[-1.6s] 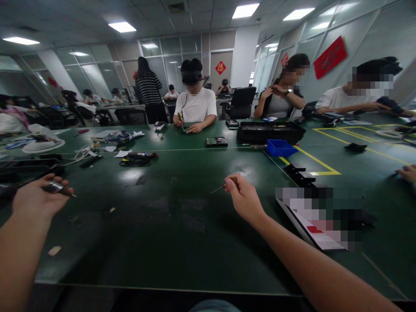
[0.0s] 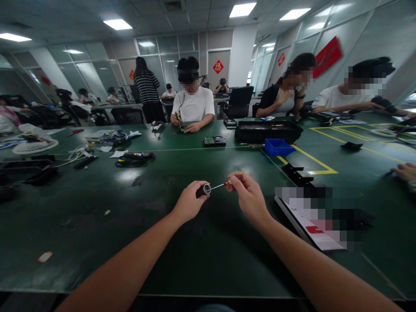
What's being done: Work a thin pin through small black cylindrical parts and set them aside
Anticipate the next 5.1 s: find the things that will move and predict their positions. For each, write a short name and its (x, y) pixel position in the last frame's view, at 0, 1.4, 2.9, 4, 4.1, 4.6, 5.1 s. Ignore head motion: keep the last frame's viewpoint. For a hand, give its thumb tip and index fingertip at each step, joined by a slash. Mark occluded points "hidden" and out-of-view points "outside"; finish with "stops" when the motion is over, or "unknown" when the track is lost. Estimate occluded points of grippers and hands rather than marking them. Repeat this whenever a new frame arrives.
right hand: (231, 176)/(227, 179) (226, 183)/(222, 179) (237, 173)/(231, 177) (232, 178)/(226, 177) (231, 178)/(225, 181) (235, 173)/(230, 177) (234, 174)/(230, 178)

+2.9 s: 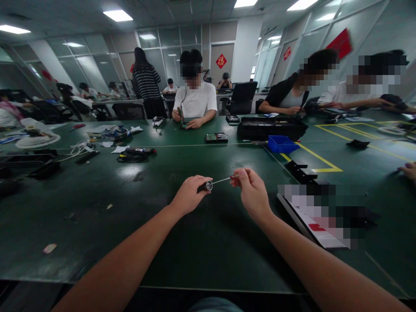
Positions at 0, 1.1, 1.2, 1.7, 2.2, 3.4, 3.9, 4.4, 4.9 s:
right hand: (240, 169)/(234, 173) (235, 174)/(229, 174) (234, 175)/(227, 177) (238, 169)/(233, 174) (237, 170)/(232, 174) (228, 173)/(234, 185) (232, 174)/(226, 180) (233, 176)/(228, 181) (236, 169)/(230, 174)

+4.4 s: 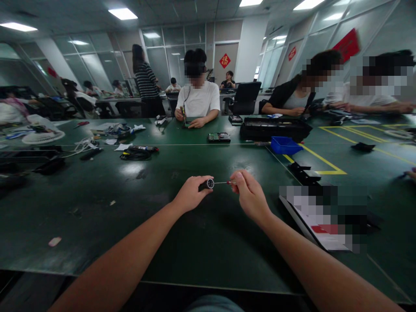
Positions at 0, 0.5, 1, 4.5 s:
small black cylindrical part with silver rim: (207, 185) (207, 183) (205, 183) (34, 191)
left hand: (211, 190)/(214, 178) (210, 187)/(214, 177) (209, 188)/(211, 179) (35, 187)/(36, 185)

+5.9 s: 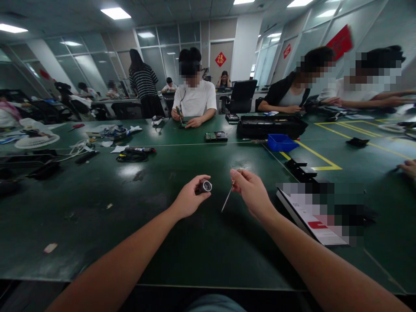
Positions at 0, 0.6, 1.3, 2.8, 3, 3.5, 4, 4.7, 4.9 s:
thin metal pin tool with red handle: (229, 193) (222, 180) stops
left hand: (209, 194)/(211, 179) (207, 192)/(211, 180) (208, 193)/(211, 180) (206, 189)/(209, 177) (205, 187)/(210, 175) (204, 190)/(209, 177) (205, 190)/(209, 177) (203, 188)/(204, 178) (201, 186)/(202, 175)

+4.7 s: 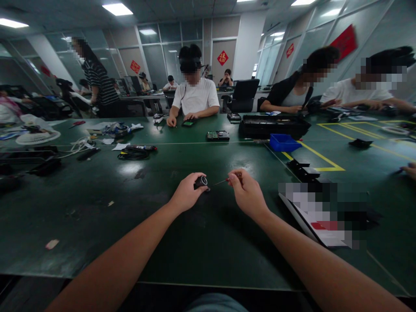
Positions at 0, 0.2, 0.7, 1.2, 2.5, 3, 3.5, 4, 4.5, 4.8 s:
thin metal pin tool with red handle: (224, 181) (223, 181) (223, 181) (224, 180) (222, 184) (221, 185) (221, 185) (223, 184) (228, 190) (230, 178)
small black cylindrical part with silver rim: (202, 181) (199, 180) (203, 188) (200, 186) hidden hidden (39, 175) (184, 175) (210, 192) (208, 188)
left hand: (205, 187)/(206, 177) (203, 184)/(204, 174) (207, 191)/(210, 184) (205, 189)/(203, 186) unknown
right hand: (231, 175)/(228, 177) (231, 174)/(228, 177) (231, 174)/(228, 177) (232, 173)/(228, 176) (228, 175)/(225, 179) (227, 176)/(224, 179) (226, 176)/(223, 180) (226, 176)/(225, 180) (233, 172)/(232, 181) (243, 167)/(238, 171)

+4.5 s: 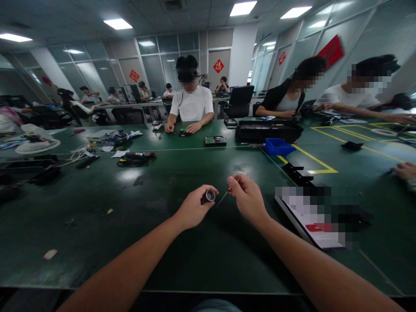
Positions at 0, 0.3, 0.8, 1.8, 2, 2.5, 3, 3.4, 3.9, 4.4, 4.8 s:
thin metal pin tool with red handle: (225, 195) (227, 183) (225, 183) (224, 188) (222, 189) (223, 188) (223, 184) (223, 185) stops
left hand: (213, 203)/(218, 193) (211, 199)/(215, 186) (212, 199)/(215, 185) (211, 199)/(214, 185) (211, 198)/(214, 185) (210, 197)/(213, 184) (209, 196)/(212, 183) (209, 197)/(214, 185) stops
right hand: (229, 177)/(229, 186) (238, 172)/(234, 176) (233, 177)/(230, 178) (228, 184)/(226, 185) (228, 184)/(224, 186) (230, 182)/(224, 179) (233, 175)/(228, 178) (239, 172)/(233, 177) (233, 176)/(229, 180) (230, 179)/(227, 182) (229, 179)/(226, 182)

